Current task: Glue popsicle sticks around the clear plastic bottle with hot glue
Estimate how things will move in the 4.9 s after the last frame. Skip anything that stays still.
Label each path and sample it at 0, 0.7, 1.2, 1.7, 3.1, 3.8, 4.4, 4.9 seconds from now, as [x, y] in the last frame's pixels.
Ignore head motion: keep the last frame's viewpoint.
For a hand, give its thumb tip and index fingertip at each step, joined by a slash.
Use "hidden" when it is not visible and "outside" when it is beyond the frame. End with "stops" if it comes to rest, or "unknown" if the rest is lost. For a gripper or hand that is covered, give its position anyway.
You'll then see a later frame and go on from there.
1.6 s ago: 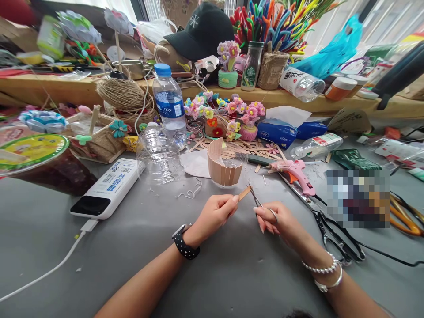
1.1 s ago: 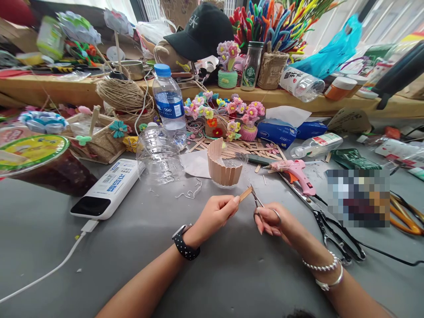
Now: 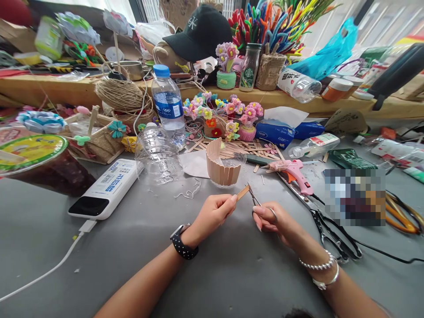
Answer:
wooden popsicle stick: [241, 193] [240, 195] [240, 195] [241, 195] [238, 190] [245, 200] stops
right hand: [250, 208]/[260, 229] [249, 209]/[259, 230] [249, 208]/[258, 231] [250, 209]/[257, 232] [256, 206]/[256, 197] [260, 197]/[252, 196] [257, 200]/[252, 201] [258, 201]/[253, 202]

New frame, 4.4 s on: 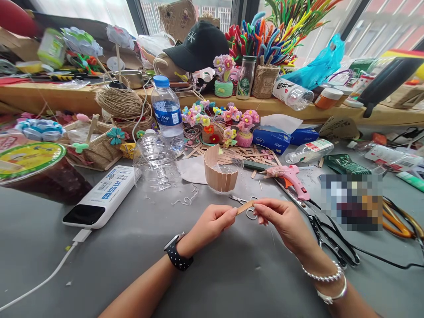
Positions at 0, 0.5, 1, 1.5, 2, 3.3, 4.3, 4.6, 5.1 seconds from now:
left hand: [239, 209]/[224, 227] [239, 209]/[224, 228] [240, 215]/[224, 229] [240, 217]/[225, 229] [239, 216]/[224, 229] [241, 214]/[227, 229] [238, 209]/[230, 221] [237, 207]/[229, 219] [237, 207]/[234, 218]
right hand: [255, 206]/[250, 207] [256, 207]/[251, 208] [257, 203]/[257, 214] [257, 205]/[259, 218] [256, 203]/[257, 217] [257, 201]/[257, 216] [258, 202]/[252, 199] [251, 213]/[251, 209] [261, 207]/[258, 198]

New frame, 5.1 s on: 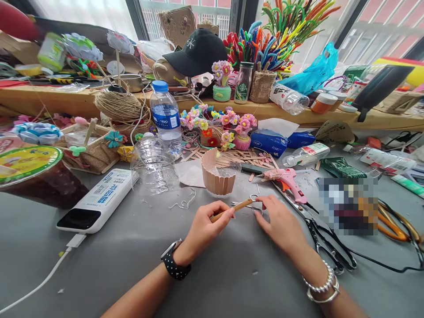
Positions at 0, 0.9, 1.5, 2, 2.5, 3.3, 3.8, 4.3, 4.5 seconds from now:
wooden popsicle stick: [236, 208] [227, 204] [228, 204] [227, 207] [231, 213] [215, 202] [216, 202] [219, 204] [218, 205]
small silver scissors: [250, 205] [251, 206] [261, 208] [257, 199] [253, 202] [245, 217] [244, 217] [240, 225] [240, 226]
left hand: [234, 211]/[231, 221] [222, 202]/[217, 219] [224, 203]/[219, 217] [221, 198]/[216, 217] [231, 210]/[227, 232] [216, 197]/[212, 220] [216, 198]/[214, 219] stops
right hand: [258, 211]/[256, 201] [261, 215]/[260, 205] [268, 216]/[269, 219] [251, 210]/[262, 223] [245, 214]/[253, 226] [240, 233]/[250, 240] [248, 231]/[245, 248] [245, 240]/[244, 257] [245, 240]/[244, 257]

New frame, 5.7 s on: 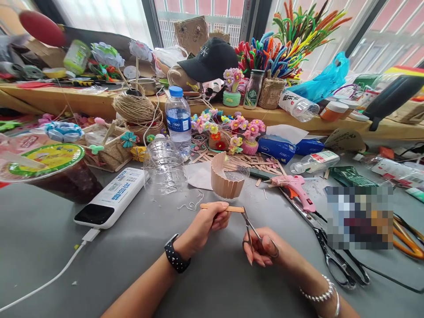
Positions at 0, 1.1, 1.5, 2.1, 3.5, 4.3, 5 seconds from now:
left hand: [228, 204]/[215, 220] [228, 204]/[216, 217] [229, 204]/[215, 219] [227, 205]/[214, 218] [230, 203]/[220, 225] [230, 204]/[222, 227] [231, 205]/[222, 229]
right hand: [264, 239]/[249, 262] [255, 243]/[255, 259] [258, 239]/[256, 260] [257, 242]/[258, 261] [247, 240]/[256, 258] [246, 238]/[258, 259] [247, 236]/[257, 262]

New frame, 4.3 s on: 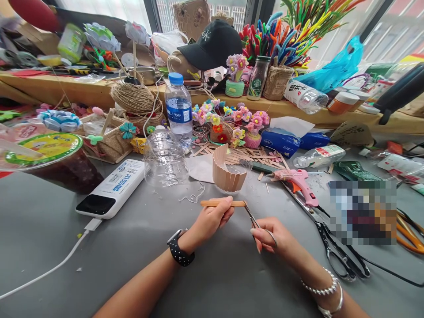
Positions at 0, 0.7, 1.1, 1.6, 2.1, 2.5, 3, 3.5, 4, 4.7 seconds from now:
wooden popsicle stick: [232, 203] [233, 205] [233, 205] [233, 205] [233, 205] [234, 204] [233, 201] [234, 198] [243, 202] [243, 202]
small silver scissors: [254, 221] [253, 220] [253, 220] [253, 220] [253, 221] [253, 219] [255, 215] [256, 217] [259, 213] [259, 212]
left hand: [232, 197]/[223, 220] [233, 198]/[223, 221] [233, 198]/[222, 218] [232, 198]/[223, 219] [233, 198]/[223, 221] [232, 196]/[224, 220] [228, 190]/[220, 216] [229, 195]/[236, 212] [238, 204]/[238, 226] [237, 204]/[230, 227]
right hand: [248, 231]/[259, 251] [248, 229]/[257, 254] [250, 231]/[258, 255] [249, 228]/[257, 252] [250, 227]/[256, 253] [249, 228]/[259, 250] [251, 226]/[261, 221] [258, 238]/[252, 240] [269, 227]/[255, 241] [267, 223]/[254, 240]

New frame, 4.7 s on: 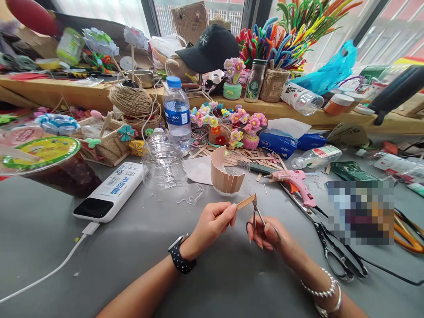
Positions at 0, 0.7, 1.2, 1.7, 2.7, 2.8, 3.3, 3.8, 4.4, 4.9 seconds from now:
left hand: [236, 206]/[229, 228] [236, 206]/[224, 225] [238, 209]/[223, 222] [238, 207]/[225, 225] [237, 206]/[223, 222] [237, 205]/[223, 221] [238, 207]/[223, 224] stops
right hand: [265, 225]/[253, 242] [250, 222]/[260, 240] [252, 222]/[262, 241] [253, 218]/[260, 242] [251, 221]/[261, 239] [251, 220]/[259, 239] [250, 222]/[258, 243] [256, 226]/[257, 243] [249, 224]/[259, 240] [250, 229]/[258, 245]

